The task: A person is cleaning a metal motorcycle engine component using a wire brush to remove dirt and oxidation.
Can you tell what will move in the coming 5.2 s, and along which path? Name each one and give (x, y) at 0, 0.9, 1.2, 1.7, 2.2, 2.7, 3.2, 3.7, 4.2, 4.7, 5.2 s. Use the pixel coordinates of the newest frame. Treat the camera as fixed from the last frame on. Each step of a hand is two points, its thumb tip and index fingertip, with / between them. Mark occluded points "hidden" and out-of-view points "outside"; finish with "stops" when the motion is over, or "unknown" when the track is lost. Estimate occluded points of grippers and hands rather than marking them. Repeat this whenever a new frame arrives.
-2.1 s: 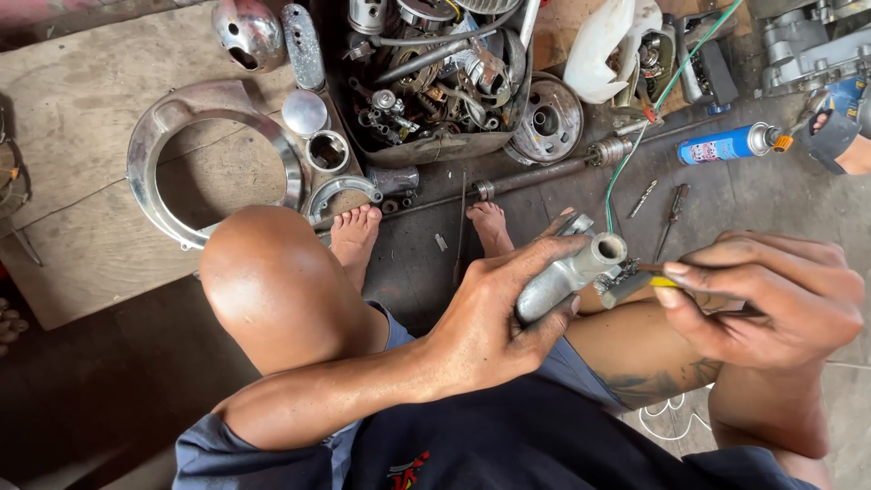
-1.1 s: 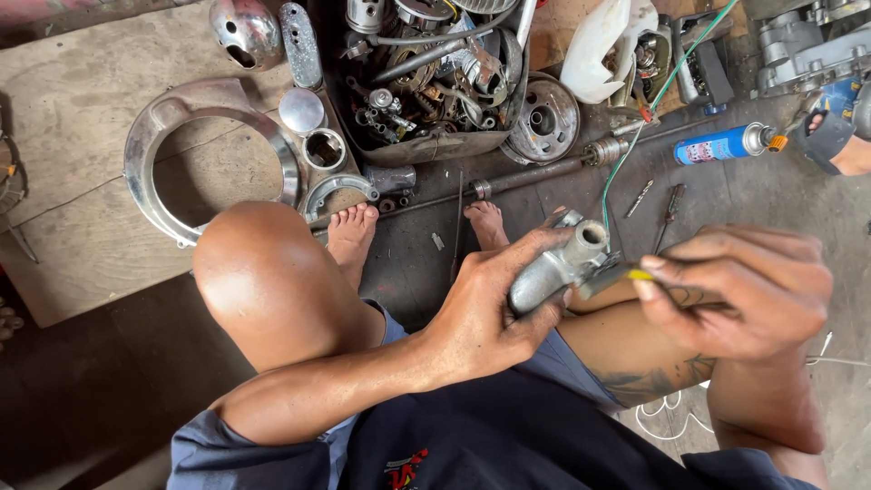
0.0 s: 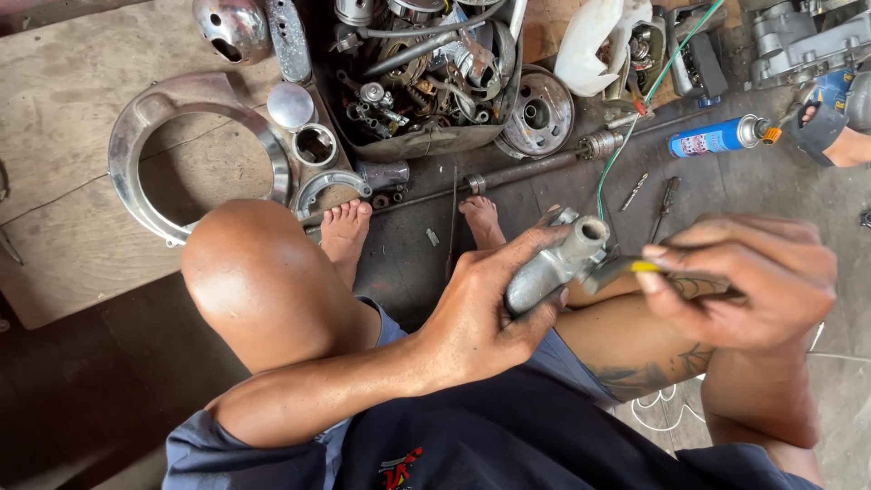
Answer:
round grey metal engine cover with tube: (546, 269) (547, 270) (547, 268) (543, 269) (547, 271) (539, 314) (536, 282) (542, 291) (543, 287) (540, 292) (548, 363)
yellow-handled wire brush: (651, 267) (635, 274) (651, 259) (644, 261) (639, 266) (698, 250) (658, 251) (688, 265) (670, 258) (664, 268) (807, 231)
left hand: (544, 300)/(574, 233) (544, 304)/(576, 242) (541, 305)/(572, 241) (547, 301)/(573, 245) (553, 301)/(577, 248) (567, 311)/(569, 253) (548, 317)/(570, 279) (550, 324)/(582, 278) (547, 321)/(581, 280) (541, 324)/(581, 278) (563, 357)/(592, 295)
right hand: (636, 269)/(660, 262) (632, 267)/(652, 264) (634, 259)/(657, 258) (628, 260)/(650, 260) (628, 259)/(652, 259) (691, 240)/(706, 238) (648, 242)/(666, 243) (677, 265)/(702, 260) (655, 264)/(675, 261) (663, 265)/(683, 258) (796, 247)/(804, 220)

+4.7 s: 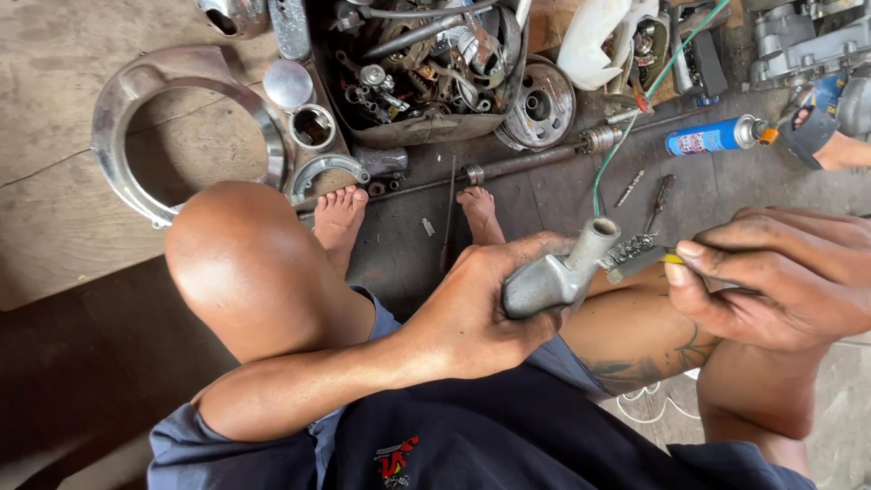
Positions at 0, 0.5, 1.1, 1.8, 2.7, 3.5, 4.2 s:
round grey metal engine cover with tube: (551, 280) (562, 352) (567, 337) (557, 347) (553, 325) (554, 332) (556, 316)
yellow-handled wire brush: (676, 259) (815, 224) (671, 296) (670, 282) (667, 279) (664, 289) (673, 284)
left hand: (551, 313)/(594, 267) (579, 347)/(608, 283) (591, 353)/(618, 298) (588, 355)/(611, 316) (571, 344)/(606, 308) (576, 346)/(604, 316) (583, 334)/(614, 302)
right hand: (676, 255)/(696, 248) (803, 240)/(811, 213) (675, 293)/(690, 285) (662, 291)/(671, 282) (655, 286)/(677, 290) (653, 289)/(681, 289) (658, 300)/(684, 300)

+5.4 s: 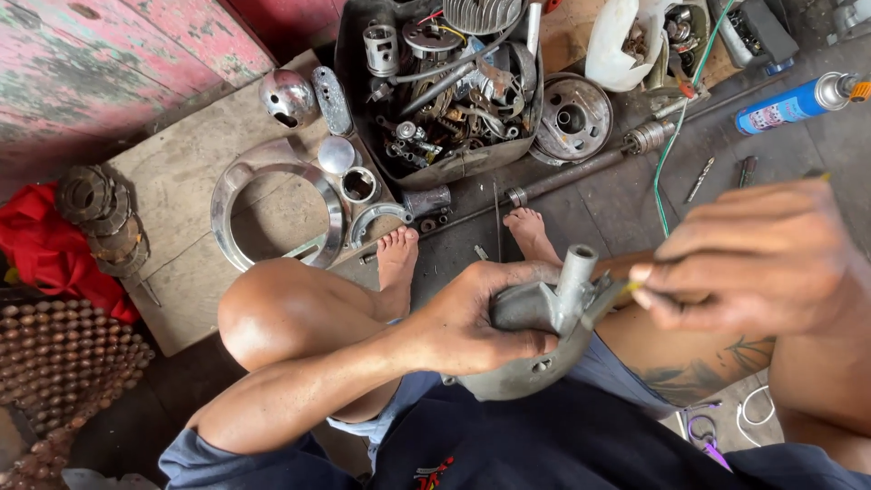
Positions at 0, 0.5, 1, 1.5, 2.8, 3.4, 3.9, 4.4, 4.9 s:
round grey metal engine cover with tube: (538, 327) (530, 330) (534, 324) (534, 325) (528, 285) (529, 282) (516, 232) stops
yellow-handled wire brush: (637, 284) (623, 299) (635, 282) (625, 299) (652, 246) (648, 248) (677, 244) (646, 246) (617, 262)
left hand: (554, 345)/(582, 306) (552, 345)/(576, 299) (549, 344)/(582, 292) (542, 344)/(577, 301) (540, 317)/(568, 265) (536, 310)/(566, 273) (510, 267)/(526, 200) (519, 277)/(535, 215) (508, 280)/(529, 218)
right hand: (620, 301)/(649, 296) (625, 299)/(640, 295) (619, 298)/(644, 294) (621, 301)/(644, 293) (646, 251)/(670, 244) (633, 258)/(655, 254) (658, 240)/(669, 217) (603, 228)/(619, 261) (571, 252)/(587, 258)

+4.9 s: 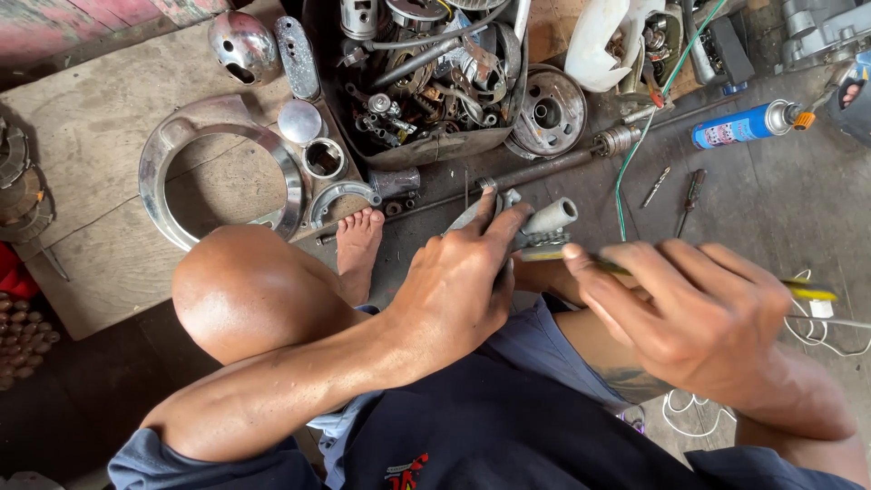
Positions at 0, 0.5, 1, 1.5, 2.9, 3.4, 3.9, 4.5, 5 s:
round grey metal engine cover with tube: (514, 229) (514, 227) (519, 234) (525, 236) (548, 299) (551, 320) (555, 330) (559, 330) (564, 347)
yellow-handled wire brush: (619, 267) (639, 257) (620, 271) (641, 228) (666, 243) (654, 257) (668, 248) (647, 259) (757, 202)
left hand: (496, 275)/(524, 210) (503, 271)/(525, 208) (501, 281)/(530, 215) (511, 270)/(538, 210) (570, 308)/(584, 255) (583, 321)/(596, 276) (586, 314)/(584, 290) (589, 317)/(598, 276) (584, 332)/(599, 285)
right hand: (571, 252)/(587, 259) (577, 250)/(593, 271) (582, 253)/(611, 278) (662, 223)/(672, 230) (677, 206)/(681, 248) (634, 260)/(647, 271) (632, 254)/(647, 269) (628, 258)/(644, 268) (746, 205)/(767, 208)

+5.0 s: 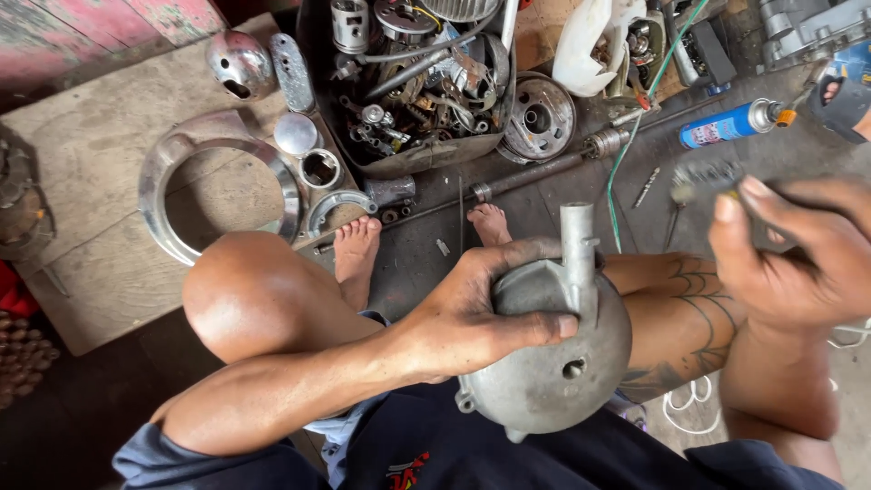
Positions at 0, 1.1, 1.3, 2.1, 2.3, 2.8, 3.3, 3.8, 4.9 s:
round grey metal engine cover with tube: (555, 338) (538, 276) (542, 280) (548, 276) (535, 270) (515, 226) (529, 237) (535, 272) (523, 199)
yellow-handled wire brush: (735, 193) (686, 242) (657, 255) (679, 244) (655, 230) (648, 237) (633, 220) (650, 241) (633, 237)
left hand: (573, 322)/(587, 277) (545, 302)/(581, 241) (538, 310)/(582, 265) (539, 311)/(582, 244) (521, 305)/(562, 240) (505, 273)/(525, 199) (513, 286)/(545, 211) (531, 307)/(558, 282) (544, 231)/(510, 137)
right hand: (724, 197)/(744, 199) (669, 257)/(684, 252) (640, 269)/(654, 269) (663, 254)/(676, 249) (648, 240)/(662, 241) (633, 227)/(637, 219) (636, 209)/(641, 217) (636, 253)/(646, 254) (634, 238)/(651, 215)

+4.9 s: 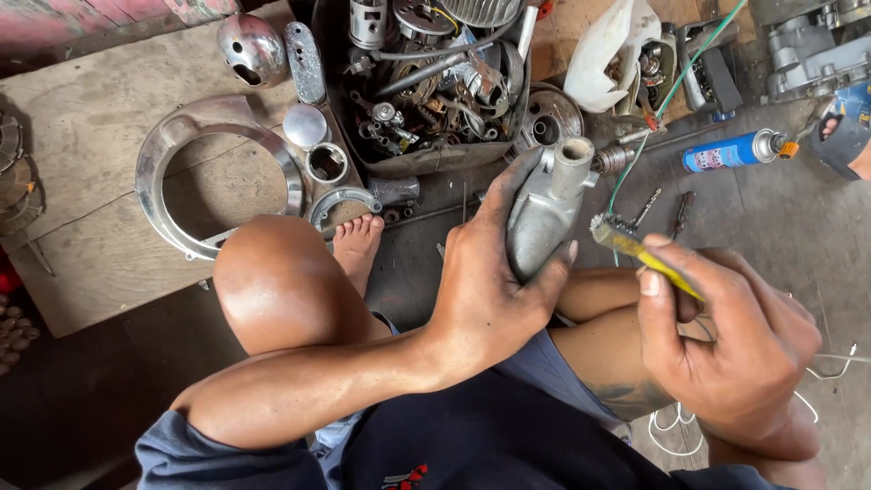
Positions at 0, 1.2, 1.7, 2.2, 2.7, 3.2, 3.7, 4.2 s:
round grey metal engine cover with tube: (547, 215) (581, 276) (591, 275) (576, 230) (541, 206) (521, 207) (516, 199) (529, 206)
yellow-handled wire brush: (653, 261) (674, 232) (686, 204) (762, 205) (620, 248) (648, 274) (619, 262) (600, 238)
left hand: (566, 250)/(538, 152) (546, 236)/(581, 235) (606, 283)/(615, 239) (587, 282)/(541, 304) (561, 276)/(544, 186) (565, 275)/(567, 193) (524, 272)/(547, 189) (553, 285)/(530, 189)
right hand: (653, 262)/(673, 242) (642, 257)/(632, 161) (677, 231)/(657, 167) (744, 234)/(782, 195) (630, 262)/(633, 252) (629, 285)/(662, 290) (614, 276)/(631, 264) (598, 250)/(596, 243)

